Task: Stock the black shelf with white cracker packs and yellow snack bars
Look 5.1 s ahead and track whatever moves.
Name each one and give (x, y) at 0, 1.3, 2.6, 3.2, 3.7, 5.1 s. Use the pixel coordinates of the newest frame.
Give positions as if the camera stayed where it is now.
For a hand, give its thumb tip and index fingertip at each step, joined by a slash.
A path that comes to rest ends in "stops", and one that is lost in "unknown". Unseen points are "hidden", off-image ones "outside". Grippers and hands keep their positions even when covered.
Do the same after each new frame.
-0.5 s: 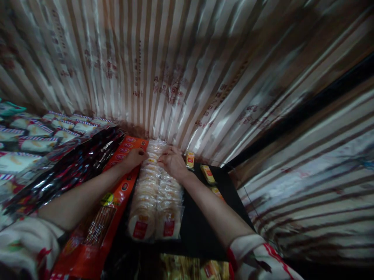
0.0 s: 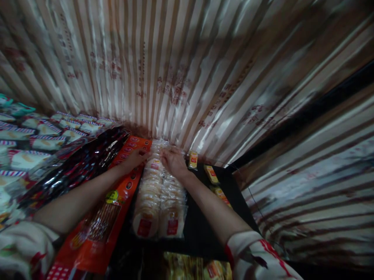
left hand: (154, 154)/(148, 157) (152, 161)/(147, 162) (149, 166)/(145, 166) unknown
right hand: (161, 157)/(161, 157) (160, 161)/(160, 162) (156, 176)/(156, 178) (155, 172)/(154, 174) (154, 179)/(155, 180) (153, 189)/(154, 191)

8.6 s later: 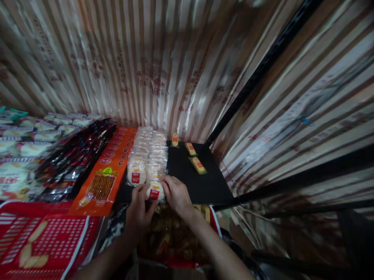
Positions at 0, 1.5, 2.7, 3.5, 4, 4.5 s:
row of white cracker packs: (157, 158) (157, 158) (160, 163) (157, 167) stops
round white cracker pack with red label: (154, 193) (159, 185) stops
left hand: (154, 197)/(150, 185) (153, 191)/(156, 183) (155, 127)/(158, 129) unknown
right hand: (163, 182)/(160, 183) (161, 188)/(166, 179) (174, 139)/(171, 135) (165, 133)/(164, 131) (168, 129)/(166, 129) (166, 133)/(165, 133)

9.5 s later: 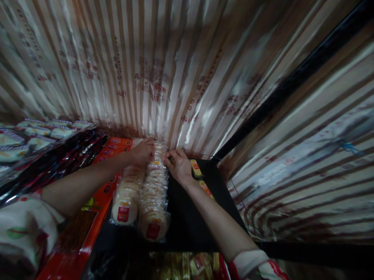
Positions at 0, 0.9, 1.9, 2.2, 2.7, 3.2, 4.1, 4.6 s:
right hand: (164, 158)/(166, 158) (162, 162)/(162, 160) (163, 168)/(166, 168) (164, 174)/(168, 182) (163, 176)/(164, 180) (161, 183)/(164, 187) (165, 182)/(168, 183) (159, 190)/(158, 191)

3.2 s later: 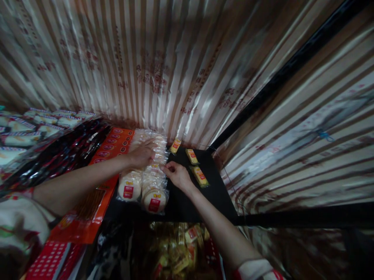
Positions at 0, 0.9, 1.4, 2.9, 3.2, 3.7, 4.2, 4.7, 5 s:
left hand: (152, 161)/(151, 163) (151, 166)/(150, 164) (151, 166)/(151, 165) (153, 177)/(151, 174) (153, 178)/(152, 175) (153, 179)/(154, 178) (153, 213)/(158, 207) (152, 212)/(159, 206) (152, 209)/(159, 205)
right hand: (163, 167)/(165, 171) (166, 166)/(168, 168) (160, 173)/(159, 174) (167, 177)/(171, 178) (160, 204)/(164, 198) (166, 196)/(166, 194) (169, 193)/(168, 187) (168, 175)/(167, 166) (172, 164)/(170, 157)

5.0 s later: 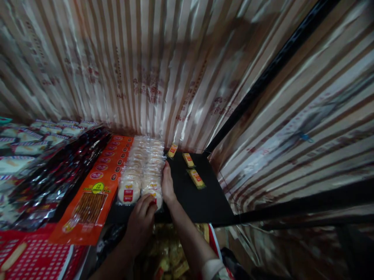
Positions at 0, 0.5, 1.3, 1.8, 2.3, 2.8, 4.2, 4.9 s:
left hand: (151, 209)/(158, 206) (136, 201)/(139, 191) (143, 189)/(138, 174) (146, 192)/(140, 177) (147, 192)/(140, 177) (147, 191)/(136, 178) stops
right hand: (169, 167)/(167, 161) (152, 191)/(163, 176) (152, 189)/(162, 176) (141, 167)/(143, 154) (127, 160)/(129, 153) (121, 167)/(122, 162) (140, 150)/(148, 143) (135, 146)/(141, 139)

